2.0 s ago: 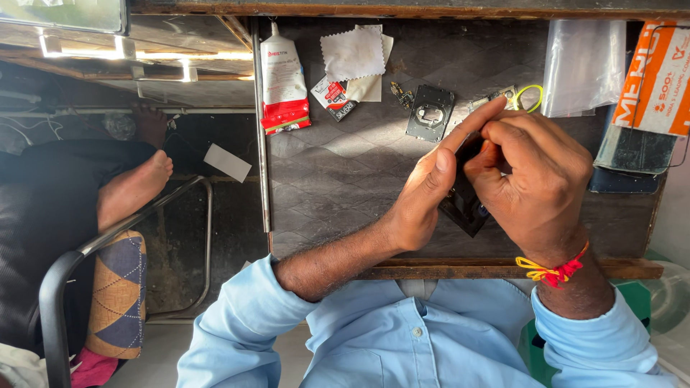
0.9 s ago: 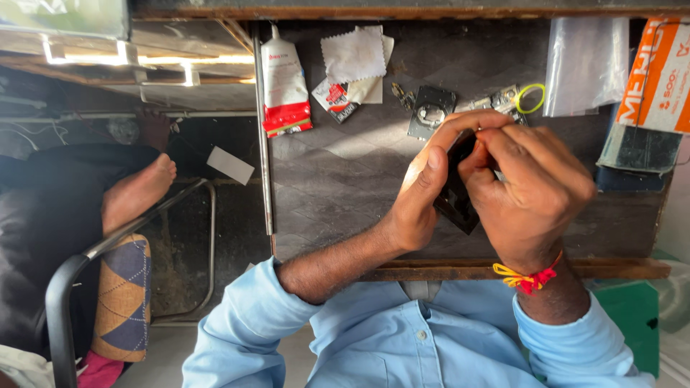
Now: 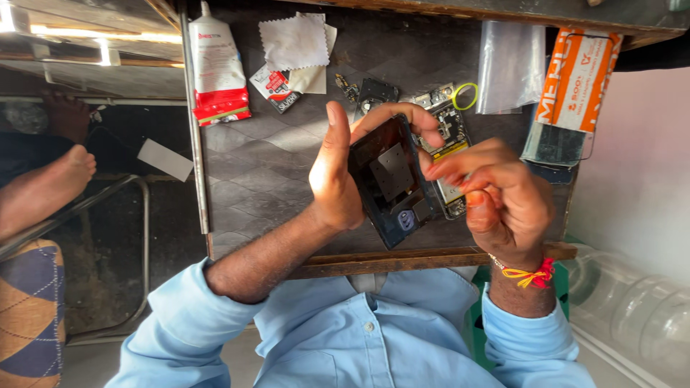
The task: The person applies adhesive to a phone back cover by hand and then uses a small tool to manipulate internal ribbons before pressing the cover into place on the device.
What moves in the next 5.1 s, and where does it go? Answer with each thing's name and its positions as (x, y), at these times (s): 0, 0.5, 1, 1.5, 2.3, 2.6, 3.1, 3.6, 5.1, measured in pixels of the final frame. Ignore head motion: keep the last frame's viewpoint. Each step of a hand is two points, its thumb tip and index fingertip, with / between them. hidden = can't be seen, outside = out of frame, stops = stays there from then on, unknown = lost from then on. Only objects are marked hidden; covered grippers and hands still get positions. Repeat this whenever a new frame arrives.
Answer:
black phone back cover: (395, 181) (389, 178) (399, 183) (391, 180) (389, 182) (386, 179) (382, 174) stops
left hand: (321, 107)/(426, 126) (296, 97)/(418, 120) (310, 106)/(422, 131) (316, 116)/(432, 119) (312, 110)/(419, 137) (313, 115)/(413, 134) (288, 95)/(401, 116) (279, 92)/(394, 111) (286, 86)/(396, 105)
right hand: (465, 197)/(465, 185) (611, 213)/(598, 232) (462, 154)/(465, 144) (414, 138)/(423, 130) (419, 149)/(429, 140) (415, 143)/(420, 137) (463, 231)/(480, 233) (458, 201)/(452, 191) (424, 193)/(429, 182)

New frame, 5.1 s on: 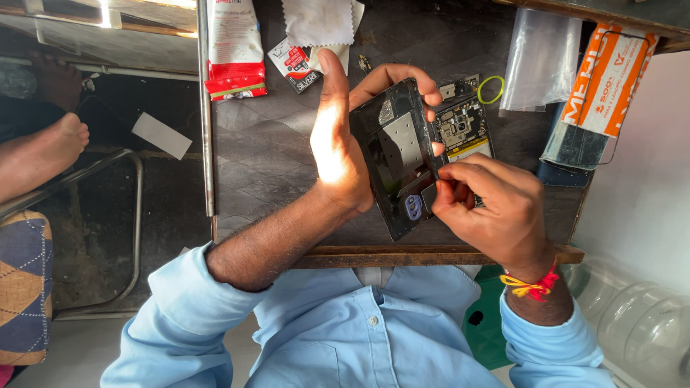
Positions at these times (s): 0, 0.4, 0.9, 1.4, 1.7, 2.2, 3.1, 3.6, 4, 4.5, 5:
black phone back cover: (397, 158) (397, 156) (396, 160) (395, 160) (396, 160) (397, 159) (413, 146) (418, 147) (416, 150) (422, 154) (427, 155)
left hand: (308, 56)/(424, 87) (314, 59)/(422, 93) (312, 53)/(424, 96) (314, 55)/(426, 89) (315, 54)/(427, 89) (323, 53)/(433, 86) (376, 83)/(445, 60) (396, 91)/(449, 63) (389, 82)/(455, 72) (396, 86)/(466, 80) (406, 100)/(470, 85)
right hand: (440, 184)/(447, 173) (446, 170)/(451, 164) (637, 180)/(633, 181) (508, 200)/(504, 190) (447, 198)/(445, 188) (435, 184)/(442, 173) (443, 174)/(445, 169) (430, 170)/(439, 169) (571, 149)/(562, 161) (499, 187)/(501, 184) (438, 177)/(450, 172)

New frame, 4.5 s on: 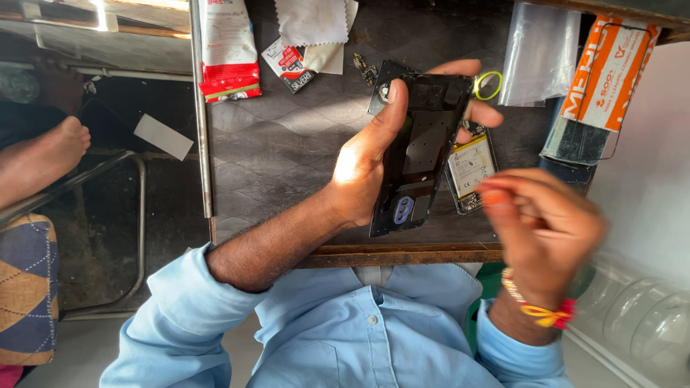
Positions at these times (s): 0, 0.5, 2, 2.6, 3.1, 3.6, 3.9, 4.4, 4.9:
black phone back cover: (419, 153) (425, 153) (424, 153) (434, 152) (440, 144) (438, 143) (424, 146) stops
left hand: (392, 84)/(465, 76) (402, 98)/(468, 82) (399, 88)/(469, 80) (421, 143)/(472, 94) (423, 155)/(469, 95) (418, 158)/(464, 91) (392, 142)/(455, 78) (383, 103)/(463, 71) (385, 104)/(457, 77)
right hand: (498, 186)/(500, 182) (437, 174)/(449, 170) (470, 147)/(466, 150) (451, 141)/(466, 138) (454, 138)/(463, 134) (458, 134)/(462, 129) (476, 127)/(479, 121) (464, 140)/(474, 128) (458, 136)/(464, 129)

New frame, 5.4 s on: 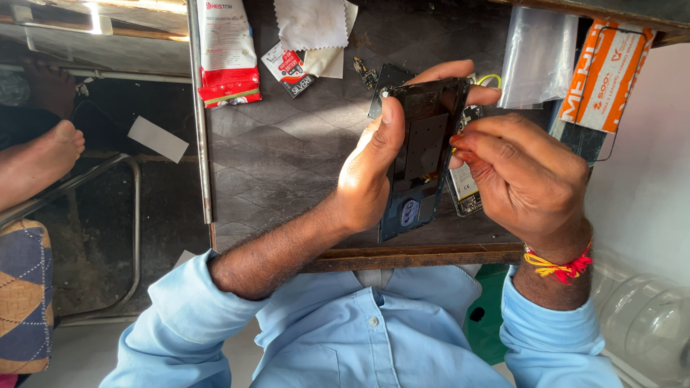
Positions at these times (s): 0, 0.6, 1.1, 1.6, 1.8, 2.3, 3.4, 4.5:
black phone back cover: (422, 156) (422, 157) (426, 160) (429, 163) (428, 161) (424, 164) (438, 157) (440, 160)
left hand: (383, 102)/(455, 75) (384, 105)/(458, 80) (392, 108)/(463, 85) (397, 111)/(470, 89) (395, 112)/(469, 87) (391, 114)/(465, 89) (409, 150)/(468, 98) (413, 157)/(467, 100)
right hand: (458, 141)/(463, 135) (461, 141)/(462, 133) (464, 143)/(478, 127) (465, 156)/(468, 147) (461, 169)/(480, 147) (443, 174)/(463, 154) (482, 139)/(464, 134) (479, 152)/(463, 133)

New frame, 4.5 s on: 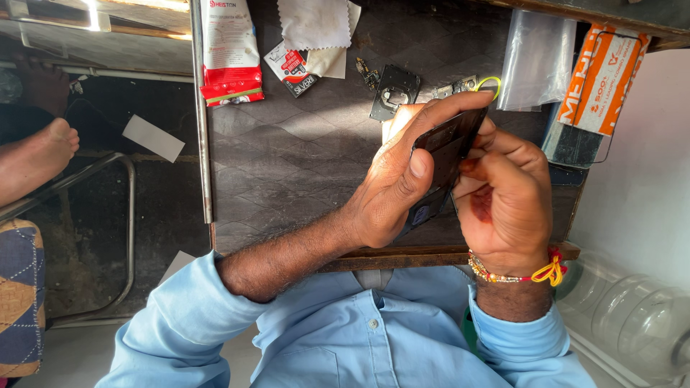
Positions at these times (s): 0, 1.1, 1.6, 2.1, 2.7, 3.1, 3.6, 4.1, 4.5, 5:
left hand: (419, 164)/(469, 106) (419, 158)/(474, 106) (416, 149)/(475, 105) (415, 142)/(474, 105) (419, 145)/(476, 106) (420, 141)/(478, 105) (418, 139)/(478, 104) (416, 131)/(477, 103) stops
right hand: (478, 156)/(463, 138) (472, 156)/(460, 135) (468, 158)/(459, 137) (467, 156)/(460, 138) (479, 142)/(473, 138) (477, 141)/(474, 141) (472, 148)/(470, 143) (473, 149)/(464, 131) (475, 153)/(468, 136) (473, 163)/(468, 140)

